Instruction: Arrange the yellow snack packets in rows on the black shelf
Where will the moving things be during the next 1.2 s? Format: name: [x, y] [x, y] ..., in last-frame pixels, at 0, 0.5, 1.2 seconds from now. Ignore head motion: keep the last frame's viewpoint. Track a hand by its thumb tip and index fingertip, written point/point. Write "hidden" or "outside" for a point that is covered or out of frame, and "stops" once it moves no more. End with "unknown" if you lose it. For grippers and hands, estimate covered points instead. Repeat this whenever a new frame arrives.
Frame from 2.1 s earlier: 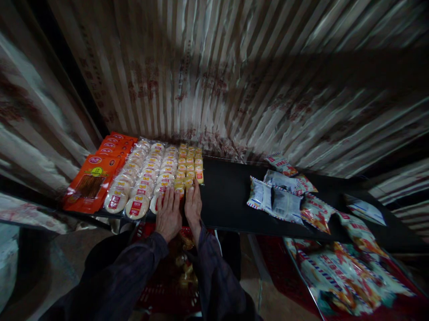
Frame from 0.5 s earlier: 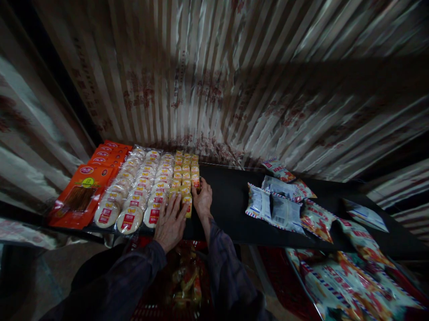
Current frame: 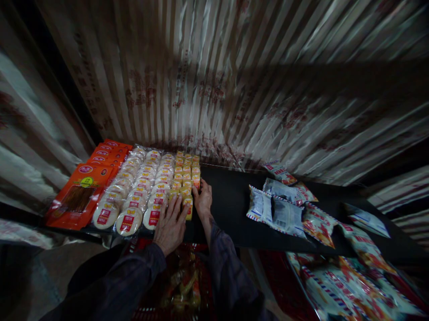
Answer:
right hand: [195, 186]/[200, 180] [205, 175]/[204, 172] [201, 173]/[201, 169]

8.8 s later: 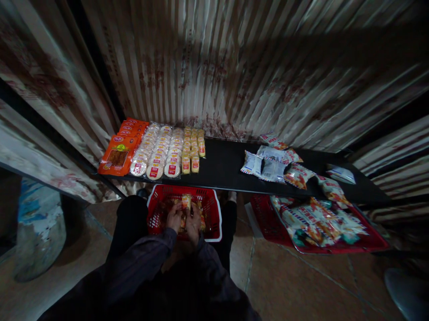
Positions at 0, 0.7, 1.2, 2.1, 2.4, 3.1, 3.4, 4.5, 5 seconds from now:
yellow snack packet with red label: [186, 202] [193, 197] [201, 191] [205, 180] [206, 175] [209, 167] [208, 165] [208, 157] [204, 154]
left hand: [180, 213]/[184, 204] [188, 207]/[190, 201] [194, 200]/[197, 194] [198, 188]/[202, 183] [200, 185]/[204, 179] [205, 178]/[208, 173] [206, 177]/[209, 171] [212, 167]/[213, 162] [210, 167]/[210, 159]
right hand: [188, 207]/[188, 203] [195, 203]/[195, 200] [203, 197]/[202, 193] [207, 185]/[205, 183] [209, 181]/[207, 180] [210, 172]/[210, 171] [210, 170]/[209, 169] [210, 163]/[210, 160] [207, 161]/[207, 157]

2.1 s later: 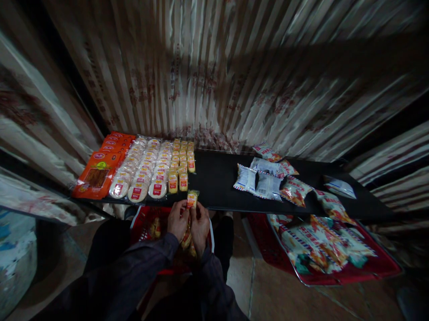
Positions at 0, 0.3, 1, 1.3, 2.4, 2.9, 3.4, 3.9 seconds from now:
yellow snack packet with red label: [192, 200] [194, 195] [197, 184] [196, 182] [197, 172] [193, 170] stops
left hand: [185, 211]/[189, 204] [187, 206]/[191, 199] [192, 198]/[197, 191] [194, 196]/[198, 189] [200, 185]/[202, 179] [198, 185]/[199, 175] unknown
right hand: [195, 207]/[194, 203] [197, 202]/[196, 199] [199, 190]/[199, 189] [198, 188]/[199, 186] [199, 179]/[200, 175] [196, 177]/[196, 173] unknown

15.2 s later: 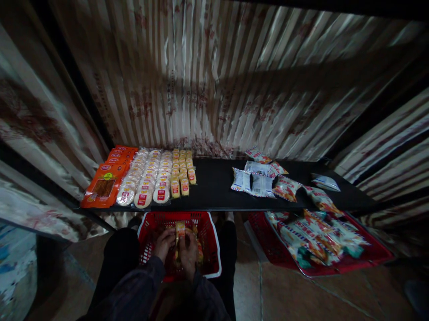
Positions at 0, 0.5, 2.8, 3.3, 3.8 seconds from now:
yellow snack packet with red label: [180, 232] [192, 217] hidden [194, 180] [194, 180]
left hand: [177, 235]/[176, 232] [187, 225]/[189, 219] unknown

